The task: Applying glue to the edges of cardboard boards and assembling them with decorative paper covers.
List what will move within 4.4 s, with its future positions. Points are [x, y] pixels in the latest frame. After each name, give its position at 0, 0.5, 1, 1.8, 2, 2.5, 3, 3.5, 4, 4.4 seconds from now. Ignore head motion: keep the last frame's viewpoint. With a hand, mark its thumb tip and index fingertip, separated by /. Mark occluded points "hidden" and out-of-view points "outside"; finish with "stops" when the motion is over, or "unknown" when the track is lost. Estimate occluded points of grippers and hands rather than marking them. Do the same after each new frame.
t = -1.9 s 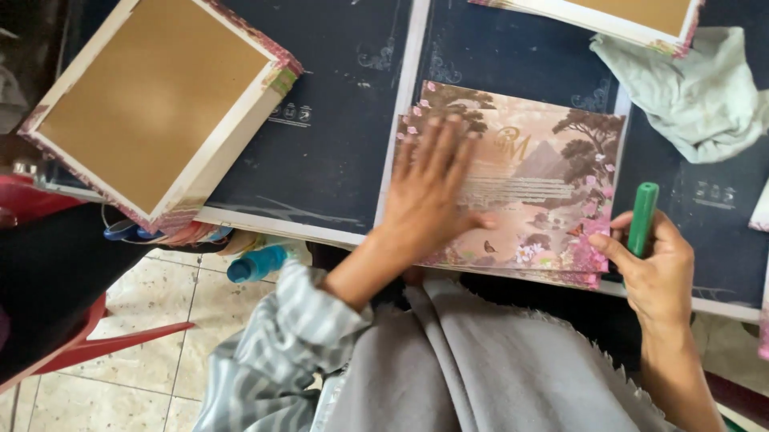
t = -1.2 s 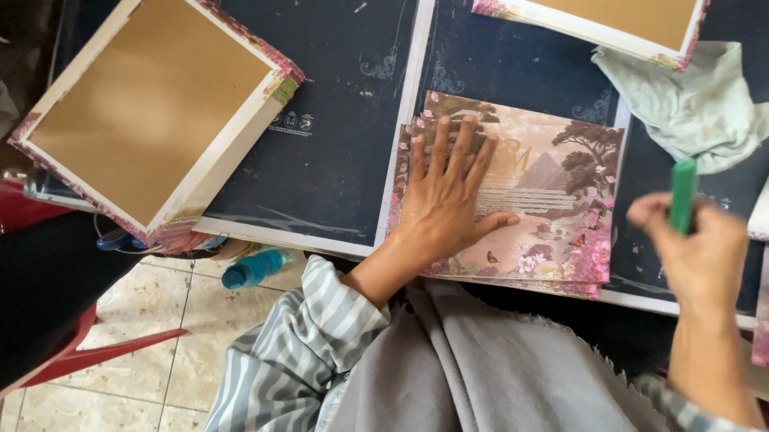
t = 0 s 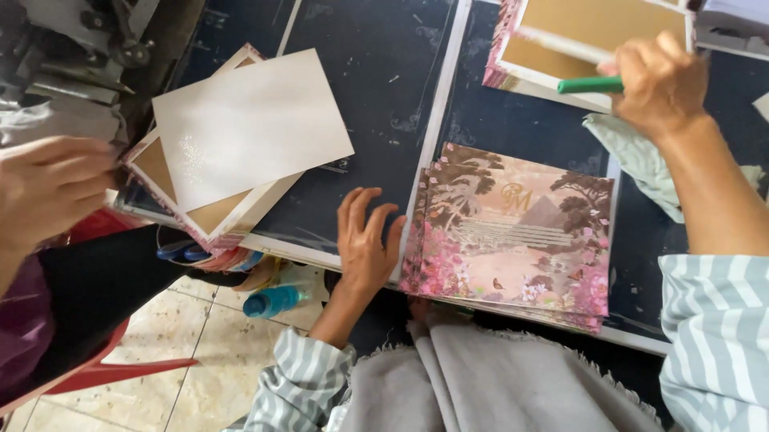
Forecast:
green plastic smoothing tool: [613, 84] [572, 323] [605, 170] [689, 298] [678, 295] [665, 288] [656, 284] [657, 288] [652, 289] [650, 276]
pink floral cover sheet: [250, 128] [232, 130] [577, 83] [559, 225] [551, 227] [538, 233] [535, 233] [540, 230] [538, 236] [531, 232]
brown board with white border: [589, 30] [542, 225] [591, 243] hidden hidden hidden hidden hidden hidden hidden
left hand: [399, 213]/[392, 206] [335, 146]/[316, 131] [470, 167]/[449, 178] [443, 252]/[436, 255] [440, 253]/[433, 256] [440, 255]/[434, 253] [443, 261]/[431, 245] [485, 276]/[496, 232] [535, 229]/[518, 166] [531, 237]/[519, 173]
right hand: [620, 59]/[621, 65] [544, 282]/[562, 275] [574, 164]/[570, 159] [625, 283]/[645, 294] [619, 282]/[639, 291] [605, 285]/[628, 289] [602, 284]/[628, 289] [610, 281]/[635, 289] [614, 283]/[631, 289] [604, 280]/[627, 278]

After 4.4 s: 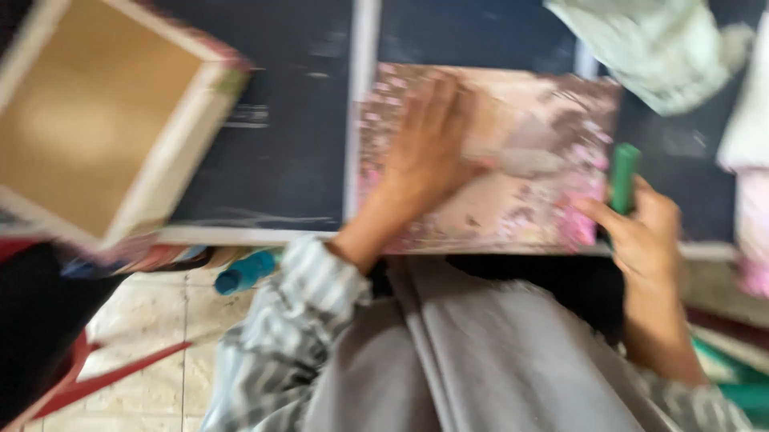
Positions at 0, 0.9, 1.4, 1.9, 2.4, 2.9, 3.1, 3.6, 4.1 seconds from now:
green plastic smoothing tool: [622, 182] [564, 141] [557, 80] [650, 163] outside [570, 237] [548, 210] [566, 122] [706, 150]
pink floral cover sheet: [490, 158] [499, 161] [466, 171] [488, 163] [483, 166] hidden hidden hidden hidden
pink floral cover sheet: hidden hidden hidden [122, 109] [122, 109] [54, 92] [62, 97] outside [528, 118]
brown board with white border: hidden hidden hidden hidden outside [494, 159] [491, 167] stops
left hand: [491, 165]/[467, 89] [400, 191]/[399, 139] [388, 203]/[391, 153] [386, 198]/[393, 155] [285, 139]/[278, 148] [195, 97]/[195, 95] [239, 109]/[187, 111] [362, 141]/[340, 175] [383, 222]/[371, 223]
right hand: [574, 196]/[598, 189] [560, 169]/[561, 135] [536, 125]/[555, 107] [645, 188]/[659, 158] outside [517, 227]/[544, 203] [517, 187]/[529, 168] [516, 127]/[509, 104] [645, 134]/[656, 141]

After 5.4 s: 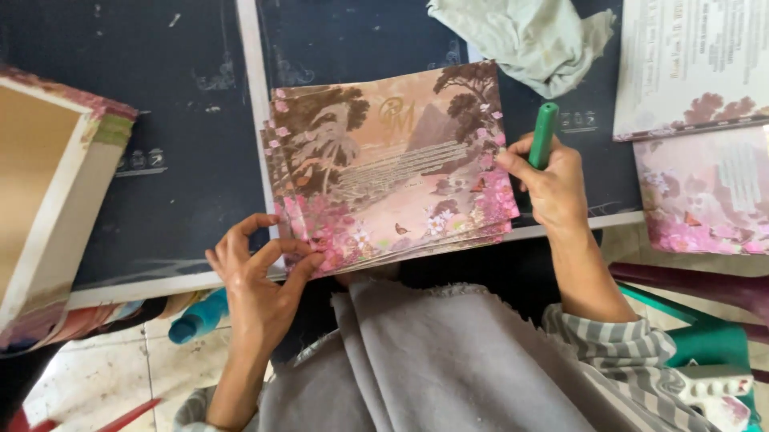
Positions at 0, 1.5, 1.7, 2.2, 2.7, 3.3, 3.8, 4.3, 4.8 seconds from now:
green plastic smoothing tool: [541, 142] [485, 90] [298, 110] [336, 216] [479, 54] outside outside [419, 18] [407, 1]
pale green cloth rag: [526, 38] [526, 38] [526, 38] [526, 38] [526, 38] [452, 37] [445, 47] stops
left hand: [320, 252]/[308, 251] [326, 178]/[305, 134] [315, 175]/[303, 135] [306, 171]/[300, 131] [309, 178]/[299, 144] [138, 143]/[113, 134] [97, 198]/[86, 204] [65, 231]/[47, 244] [28, 267]/[39, 299]
right hand: [499, 152]/[509, 154] [482, 131]/[478, 110] [331, 138]/[312, 103] [375, 232]/[358, 206] [525, 84]/[503, 46] outside outside outside outside

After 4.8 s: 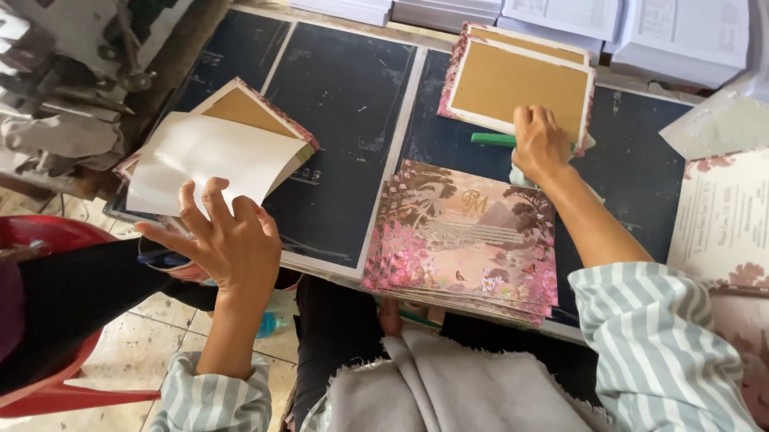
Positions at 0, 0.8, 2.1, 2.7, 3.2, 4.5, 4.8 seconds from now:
green plastic smoothing tool: [511, 140] [509, 131] [569, 257] [636, 324] [622, 325] [584, 293] [582, 292]
pink floral cover sheet: [210, 164] [221, 169] [687, 323] [509, 223] [498, 229] [479, 228] [470, 228]
brown board with white border: [519, 89] [516, 90] [489, 264] hidden hidden hidden hidden
left hand: [244, 203]/[245, 219] [224, 204]/[235, 224] [441, 191]/[426, 197] [415, 257]/[400, 263] [410, 261]/[404, 264] [391, 260]/[389, 228] [470, 270]/[471, 214]
right hand: [526, 140]/[525, 122] [494, 124]/[513, 121] [539, 239]/[544, 240] [594, 305]/[601, 307] [580, 313]/[591, 314] [551, 294]/[561, 300] [551, 294]/[568, 284]

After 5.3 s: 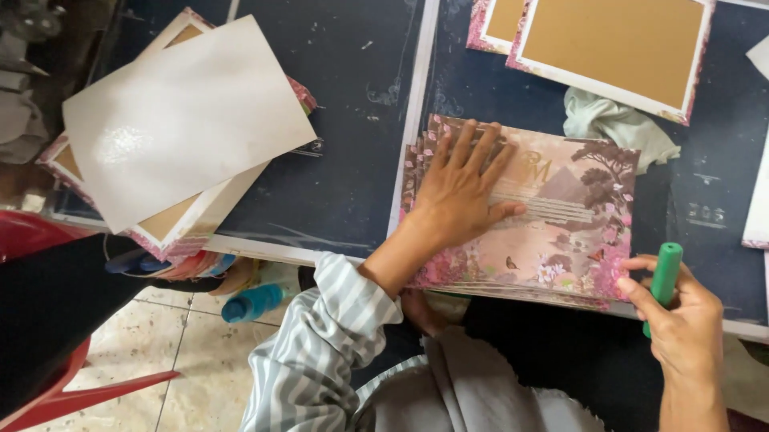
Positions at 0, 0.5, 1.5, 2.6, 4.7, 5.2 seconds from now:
green plastic smoothing tool: [662, 286] [668, 139] [715, 194] stops
pink floral cover sheet: [529, 206] [537, 213] [579, 208] [591, 57] stops
pink floral cover sheet: [186, 122] [186, 122] [186, 122] [131, 139] [102, 121] [266, 160]
brown board with white border: [613, 42] [613, 42] [613, 42] [686, 42] [523, 250] [519, 246]
left hand: [526, 206]/[514, 142] [471, 162]/[460, 132] [543, 224]/[544, 152] [259, 64]/[214, 46] [257, 374]/[259, 374] unknown
right hand: [621, 279]/[629, 267] [637, 143]/[661, 134] [603, 177]/[639, 203] [699, 54]/[689, 60] [627, 166]/[638, 192] [625, 164]/[636, 190]

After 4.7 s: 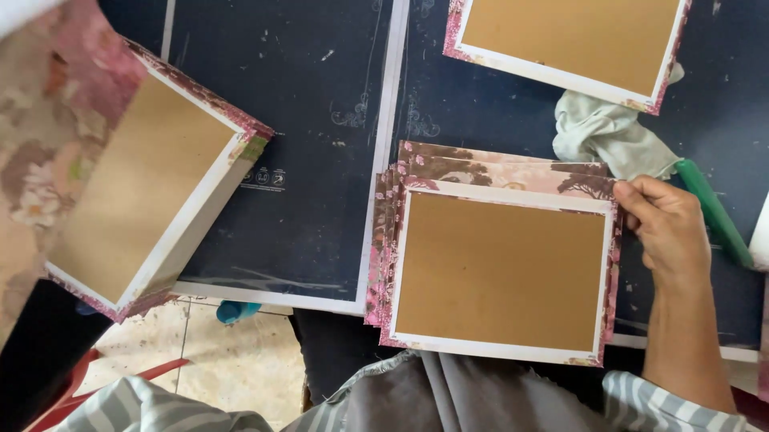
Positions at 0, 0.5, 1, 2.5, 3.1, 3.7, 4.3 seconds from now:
pink floral cover sheet: [54, 132] [182, 171] [527, 278] [601, 297] [572, 259] [534, 262] [539, 253]
brown board with white border: [501, 274] [497, 268] [568, 335] hidden [537, 114] hidden hidden
right hand: [618, 183]/[627, 213] [616, 179]/[626, 210] [714, 218]/[725, 207] [702, 215]/[740, 178] [678, 217]/[708, 179] [680, 200]/[708, 159] [650, 199]/[666, 153]

